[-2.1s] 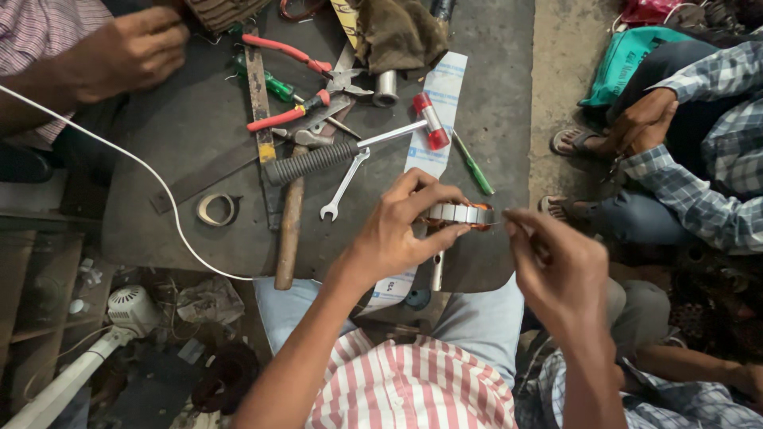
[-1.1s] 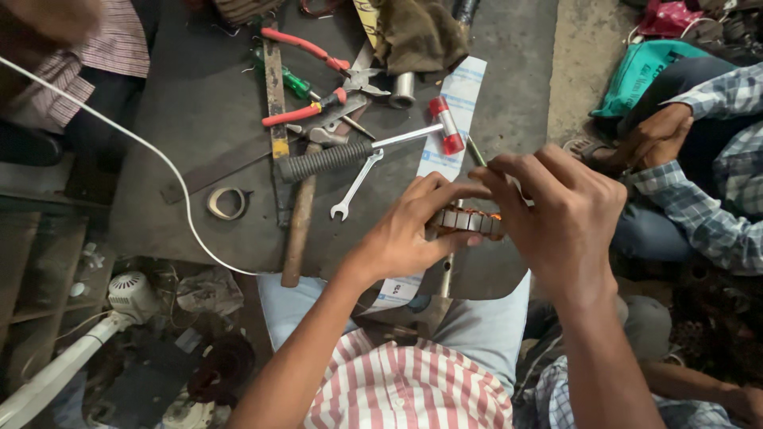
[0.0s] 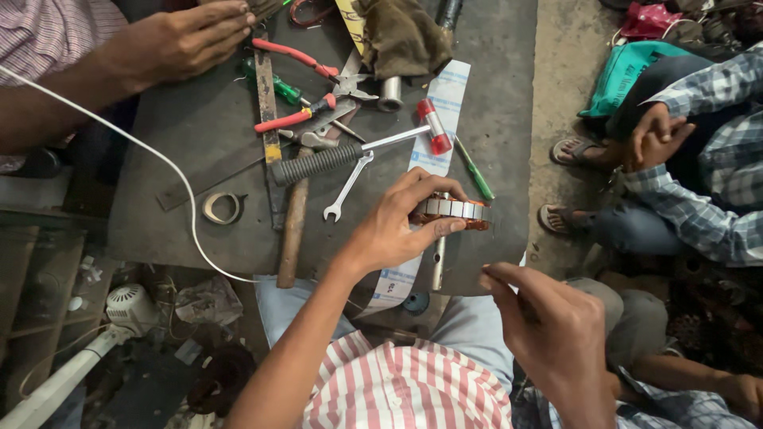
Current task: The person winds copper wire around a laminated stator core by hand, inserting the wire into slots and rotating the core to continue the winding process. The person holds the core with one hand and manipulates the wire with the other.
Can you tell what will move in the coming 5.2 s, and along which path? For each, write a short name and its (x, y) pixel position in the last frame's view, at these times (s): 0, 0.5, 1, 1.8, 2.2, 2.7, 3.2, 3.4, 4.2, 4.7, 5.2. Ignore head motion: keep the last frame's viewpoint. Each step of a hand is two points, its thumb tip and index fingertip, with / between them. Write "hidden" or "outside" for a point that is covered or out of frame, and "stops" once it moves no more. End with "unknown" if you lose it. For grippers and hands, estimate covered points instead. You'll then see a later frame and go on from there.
stator core with copper windings: (453, 210) (453, 208) (450, 212) (452, 221) (448, 221) (448, 224) (450, 214) (450, 211) (454, 211) (469, 206) (472, 212)
thin copper wire strand: (475, 248) (462, 248) (472, 244) (485, 198) (456, 189) (445, 186) (476, 239) (463, 245) (460, 243) (471, 241) (472, 243)
left hand: (464, 228)/(459, 196) (461, 226)/(459, 194) (457, 232)/(455, 198) (453, 241)/(455, 208) (461, 241)/(450, 197) (462, 248)/(459, 208) (461, 234)/(455, 203) (459, 230)/(456, 196) (458, 227)/(457, 199) (469, 225)/(473, 192) (471, 228)/(481, 193)
right hand: (488, 279)/(493, 266) (481, 291)/(473, 273) (503, 281)/(488, 256) (496, 188)/(497, 180) (469, 174)/(474, 168) (459, 164)/(466, 158) (491, 255)/(498, 243) (475, 283)/(475, 266) (478, 283)/(462, 258) (490, 280)/(477, 256) (488, 282)/(476, 260)

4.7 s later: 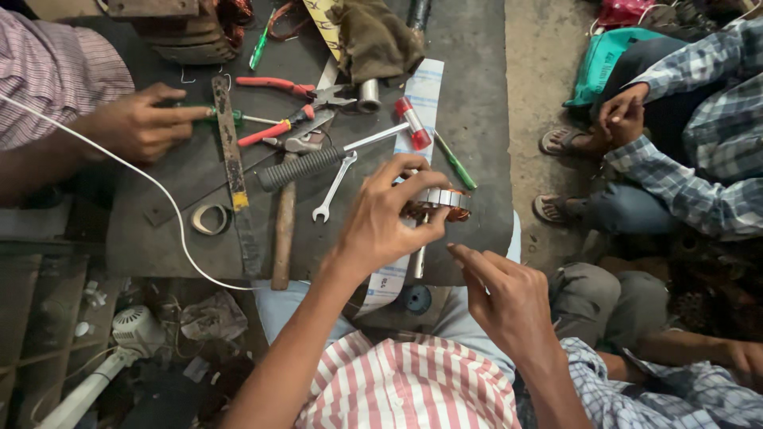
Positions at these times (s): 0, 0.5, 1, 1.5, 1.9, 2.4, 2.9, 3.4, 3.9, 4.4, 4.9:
stator core with copper windings: (438, 199) (442, 204) (445, 228) (451, 251) (441, 264) (401, 224) (401, 209) (404, 209) (407, 213) (411, 221) (416, 231)
thin copper wire strand: (446, 232) (447, 235) (454, 267) (439, 261) (426, 256) (409, 248) (420, 234) (438, 201) (422, 189) (413, 189) (396, 182)
left hand: (440, 217)/(440, 185) (442, 219)/(448, 185) (451, 255)/(451, 215) (466, 311)/(465, 270) (462, 329)/(457, 281) (397, 229)/(397, 203) (405, 225)/(400, 194) (413, 223)/(402, 193) (418, 230)/(406, 196) (426, 236)/(412, 195) (431, 253)/(427, 203)
right hand: (468, 269)/(451, 247) (466, 272)/(452, 251) (468, 302)/(455, 279) (470, 331)/(468, 318) (452, 333)/(451, 316) (428, 290)/(415, 255) (441, 267)/(430, 239) (448, 196)/(456, 187) (425, 179)/(437, 167) (420, 168)/(428, 157) (404, 148)/(404, 142)

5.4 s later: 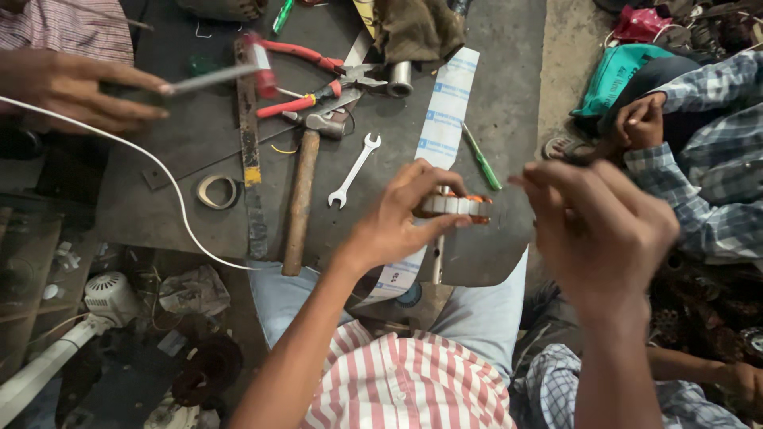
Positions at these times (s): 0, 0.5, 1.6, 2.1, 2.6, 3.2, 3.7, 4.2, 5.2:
thin copper wire strand: (498, 191) (471, 240) (476, 253) (462, 242) (474, 223) (484, 196) (476, 181) (470, 184) (464, 239)
left hand: (466, 224)/(459, 190) (479, 224)/(470, 185) (473, 232)/(477, 189) (473, 217)/(476, 185) (470, 212)/(472, 180) (470, 219)/(465, 185) (478, 241)/(475, 196) (471, 236)/(468, 194) (468, 229)/(465, 200)
right hand: (519, 172)/(532, 173) (476, 265)/(484, 259) (485, 289)/(486, 279) (463, 269)/(469, 266) (481, 241)/(482, 232) (497, 195)/(515, 188) (485, 160)/(509, 162) (481, 166)/(502, 162) (473, 264)/(471, 251)

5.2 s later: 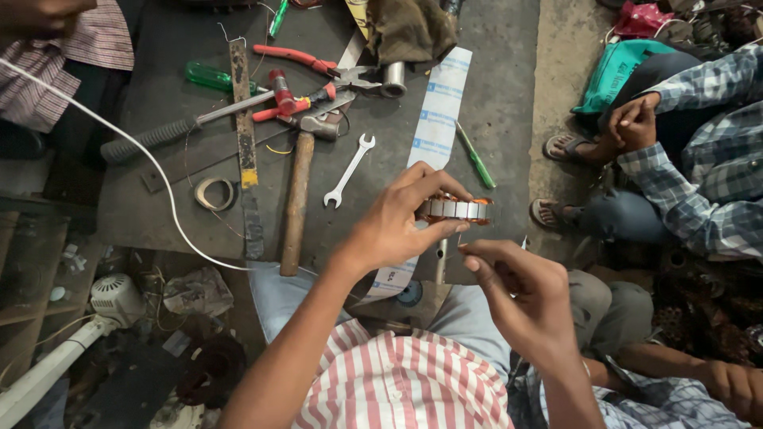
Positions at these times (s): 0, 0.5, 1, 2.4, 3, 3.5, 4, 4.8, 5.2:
thin copper wire strand: (460, 237) (463, 235) (464, 230) (472, 233) (468, 236) (503, 206) (477, 181) (449, 166) (482, 206)
left hand: (464, 228)/(461, 198) (465, 223)/(459, 188) (462, 218)/(457, 186) (456, 214)/(454, 181) (456, 218)/(456, 181) (460, 217)/(455, 185) (460, 223)/(457, 189) (461, 222)/(461, 179) (455, 212)/(457, 180)
right hand: (470, 262)/(467, 249) (481, 265)/(474, 247) (480, 258)/(473, 243) (489, 267)/(487, 254) (482, 271)/(480, 258) (523, 206)/(531, 203) (487, 177)/(494, 165) (463, 148)/(463, 135) (497, 210)/(500, 198)

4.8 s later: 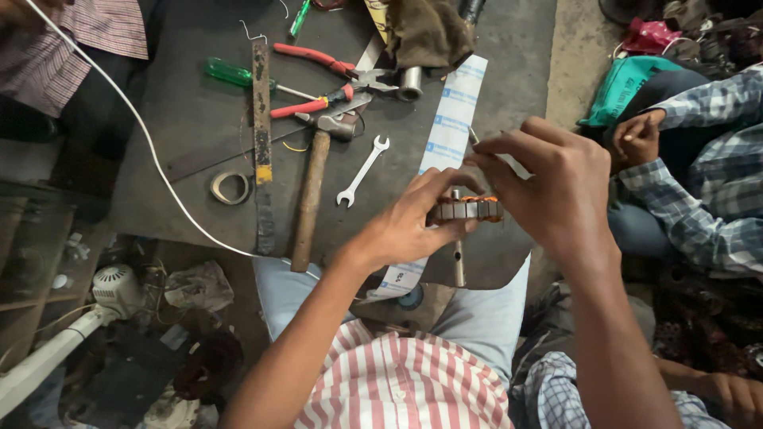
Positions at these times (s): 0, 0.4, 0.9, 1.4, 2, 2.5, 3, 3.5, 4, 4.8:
stator core with copper windings: (466, 210) (466, 202) (467, 204) (468, 206) (472, 212) (475, 222) (467, 226) (471, 224) stops
thin copper wire strand: (467, 173) (498, 214) (477, 232) (482, 234) (497, 232) (506, 194) (472, 203) (502, 235) (500, 251) (484, 251)
left hand: (474, 229)/(476, 186) (470, 218)/(472, 187) (471, 219)/(472, 191) (473, 218)/(470, 189) (478, 227)/(475, 195) (480, 244)/(483, 200) (475, 250)/(483, 203) (478, 246)/(483, 214) (481, 246)/(486, 213) (480, 239)/(482, 208)
right hand: (482, 155)/(483, 143) (513, 218)/(516, 206) (490, 258)/(483, 243) (496, 258)/(488, 249) (521, 249)/(507, 238) (541, 196)/(518, 182) (503, 204)/(478, 195) (540, 250)/(514, 236) (533, 282)/(514, 268) (498, 290)/(489, 268)

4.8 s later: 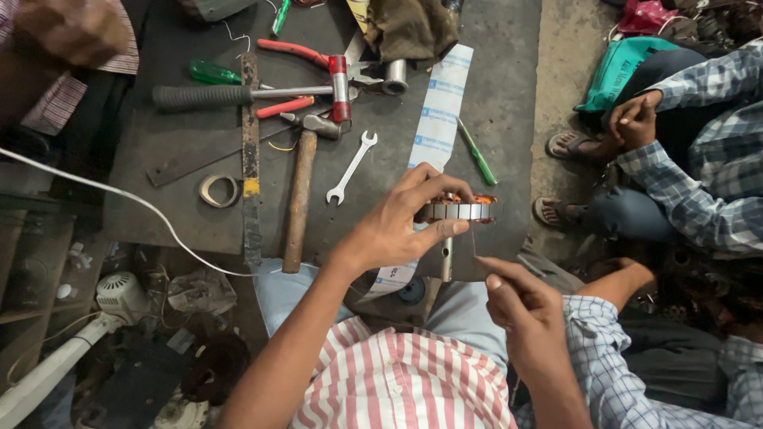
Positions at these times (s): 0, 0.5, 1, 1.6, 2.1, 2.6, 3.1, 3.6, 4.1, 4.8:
thin copper wire strand: (473, 242) (458, 231) (460, 226) (484, 216) (482, 190) (461, 175) (459, 184) (464, 227) (460, 226) (467, 214)
left hand: (466, 230)/(467, 199) (466, 213)/(465, 181) (470, 212)/(470, 182) (461, 215)/(460, 180) (465, 224)/(460, 191) (470, 236)/(463, 181) (461, 230)/(452, 189) (465, 227)/(454, 192) (450, 227)/(458, 183) (461, 217)/(468, 179)
right hand: (489, 281)/(479, 259) (477, 270)/(464, 245) (466, 251)/(464, 236) (492, 224)/(499, 214) (491, 187)/(504, 176) (471, 159)/(488, 156) (473, 173)/(490, 163) (471, 254)/(468, 235) (485, 262)/(471, 233) (489, 248)/(473, 216)

